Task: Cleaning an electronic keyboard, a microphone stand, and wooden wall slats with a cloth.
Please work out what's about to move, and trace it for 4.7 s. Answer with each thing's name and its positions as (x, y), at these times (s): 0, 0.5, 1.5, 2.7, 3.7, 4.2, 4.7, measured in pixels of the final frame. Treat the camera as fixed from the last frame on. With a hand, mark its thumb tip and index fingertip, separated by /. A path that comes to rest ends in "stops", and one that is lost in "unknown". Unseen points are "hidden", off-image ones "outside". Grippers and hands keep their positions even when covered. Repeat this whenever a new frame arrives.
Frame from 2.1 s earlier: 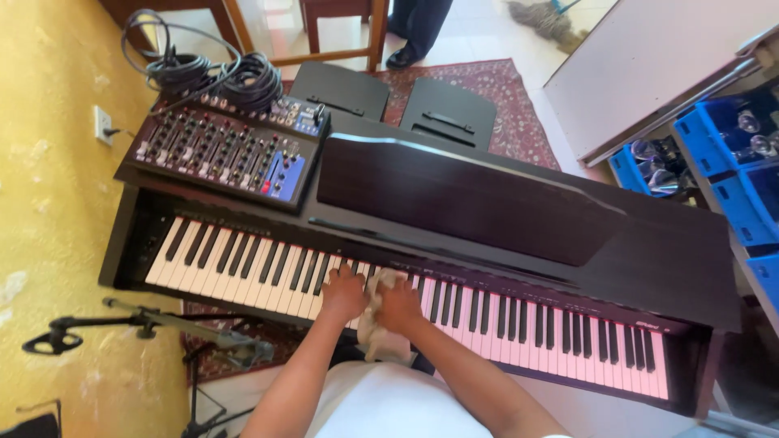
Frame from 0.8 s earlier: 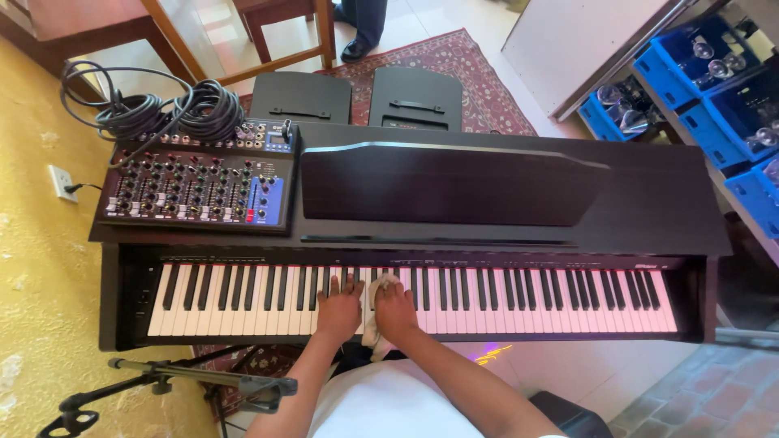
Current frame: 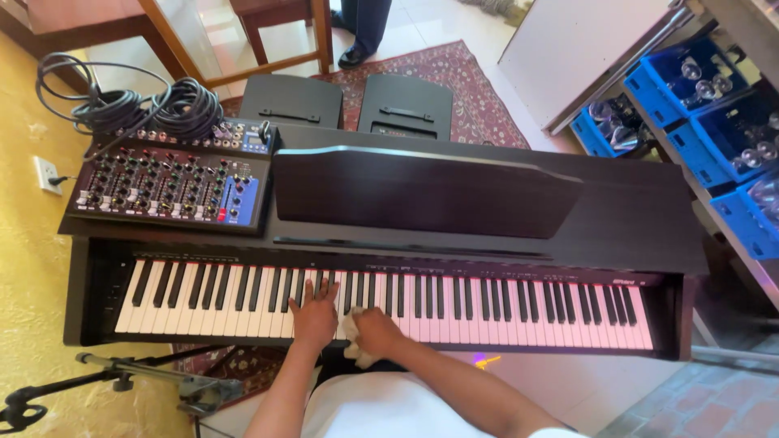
beige cleaning cloth: (354, 336) (343, 321) (332, 315) (309, 322) (283, 328) (259, 303) (256, 305)
left hand: (329, 310)/(334, 284) (318, 307)/(306, 281) (304, 311)/(286, 283) (292, 304)/(280, 283) (255, 310)/(240, 288) (240, 307)/(222, 287) (246, 317)/(221, 287)
right hand: (363, 340)/(358, 324) (341, 316)/(338, 281) (328, 292)/(326, 270) (304, 297)/(306, 286) (286, 323)/(283, 312) (262, 279)/(269, 258) (259, 298)/(255, 275)

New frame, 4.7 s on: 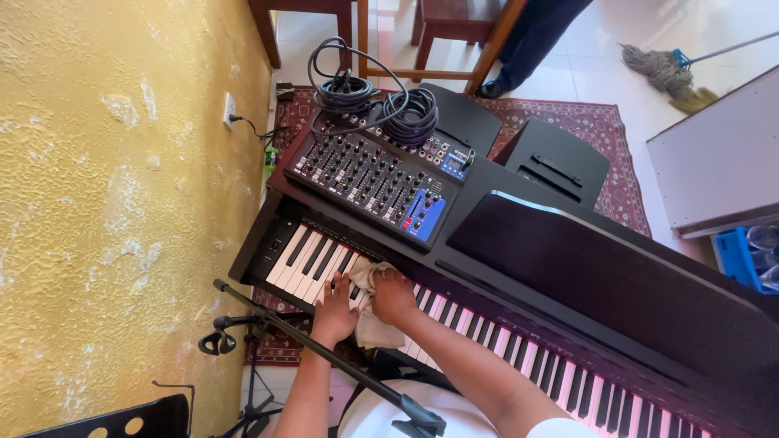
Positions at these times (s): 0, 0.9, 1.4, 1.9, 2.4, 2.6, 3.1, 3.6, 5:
beige cleaning cloth: (371, 304) (371, 325) (368, 297) (365, 288) (364, 311) (363, 284) (355, 285) (344, 303) (343, 292)
left hand: (357, 310)/(344, 274) (347, 309)/(345, 275) (347, 308)/(344, 273) (359, 319)/(340, 282) (360, 324)/(343, 282) (361, 319)/(343, 281) (344, 313)/(332, 284) (337, 318)/(326, 289) (353, 317)/(322, 286)
right hand: (376, 299)/(378, 276) (370, 313)/(367, 298) (373, 296)/(377, 267) (370, 304)/(374, 279) (365, 314)/(363, 301) (371, 279)/(370, 259) (366, 292)/(359, 275) (354, 324)/(345, 311) (351, 314)/(344, 301)

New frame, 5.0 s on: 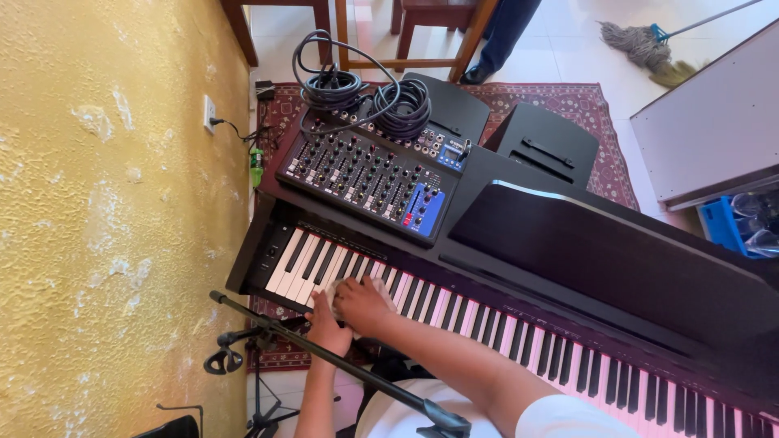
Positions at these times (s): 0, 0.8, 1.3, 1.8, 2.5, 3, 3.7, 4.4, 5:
beige cleaning cloth: (341, 296) (342, 269) (337, 269) (344, 300) (331, 264) (328, 291) (330, 269) (303, 291) (299, 274)
left hand: (352, 320)/(319, 291) (357, 325)/(317, 286) (354, 322)/(313, 283) (351, 317)/(313, 275) (355, 298)/(308, 275) (345, 301)/(308, 282) (354, 303)/(316, 290) (350, 311)/(331, 296) (349, 308)/(318, 293)
right hand: (350, 317)/(342, 305) (359, 277)/(356, 252) (351, 285)/(344, 263) (350, 317)/(337, 304) (350, 282)/(336, 257) (349, 301)/(332, 289) (338, 268)/(325, 246) (330, 296)/(304, 288) (323, 290)/(300, 269)

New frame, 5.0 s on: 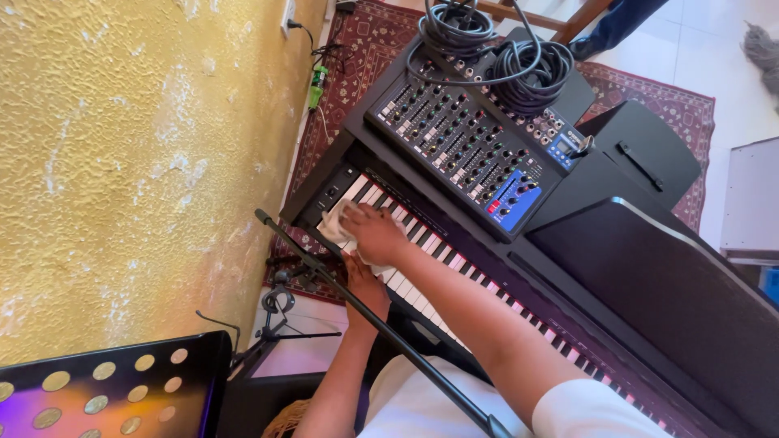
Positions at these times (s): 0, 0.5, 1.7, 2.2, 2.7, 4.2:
beige cleaning cloth: (340, 227) (366, 245) (497, 333) (552, 359) (573, 362) (755, 419)
left hand: (381, 276)/(354, 253) (384, 281)/(358, 253) (497, 369)/(491, 342) (547, 395)/(547, 366) (581, 399)/(584, 369) outside
right hand: (359, 251)/(342, 222) (391, 251)/(374, 233) (518, 354)/(510, 333) (568, 385)/(568, 358) (577, 376)/(579, 361) (768, 422)/outside

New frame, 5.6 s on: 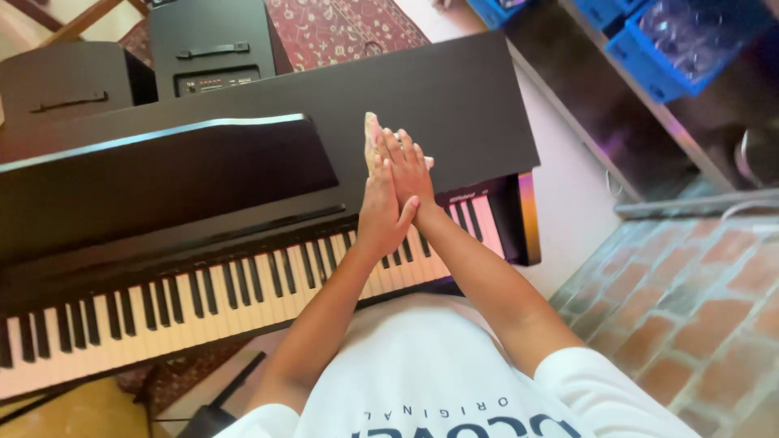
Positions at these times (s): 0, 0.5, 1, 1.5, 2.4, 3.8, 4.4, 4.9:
beige cleaning cloth: (377, 144) (446, 122) (495, 112) (414, 146) (368, 115) (428, 116) (445, 119) (445, 119)
left hand: (416, 201)/(385, 160) (492, 176)/(455, 137) (522, 170)/(493, 131) (393, 170)/(374, 141) (373, 180)/(354, 151) (336, 198)/(337, 194) (327, 202)/(328, 202) (334, 203)/(337, 206)
right hand: (380, 170)/(381, 135) (441, 151)/(443, 114) (484, 138)/(487, 105) (419, 156)/(402, 129) (361, 84)/(351, 55) (424, 103)/(398, 105) (396, 201)/(394, 190) (408, 190)/(408, 191)

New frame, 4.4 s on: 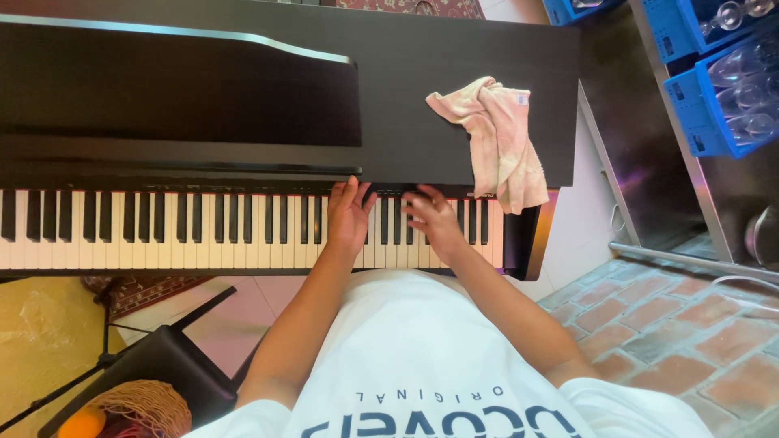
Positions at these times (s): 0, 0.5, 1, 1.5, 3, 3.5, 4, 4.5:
black sliding keyboard cover: (268, 184) (266, 185) (258, 192) (261, 201) (262, 177) (263, 170) stops
left hand: (350, 180)/(350, 180) (356, 182)/(358, 185) (324, 193)/(322, 198) (318, 221)/(321, 244) (322, 224)/(328, 239) (326, 226)/(329, 239) (324, 236)/(328, 247) (325, 238)/(330, 250)
right hand: (419, 200)/(420, 187) (434, 190)/(433, 191) (445, 193)/(435, 195) (437, 216)/(421, 227) (441, 222)/(432, 228) (443, 228)/(433, 234) (440, 239)/(431, 245) (440, 238)/(433, 245)

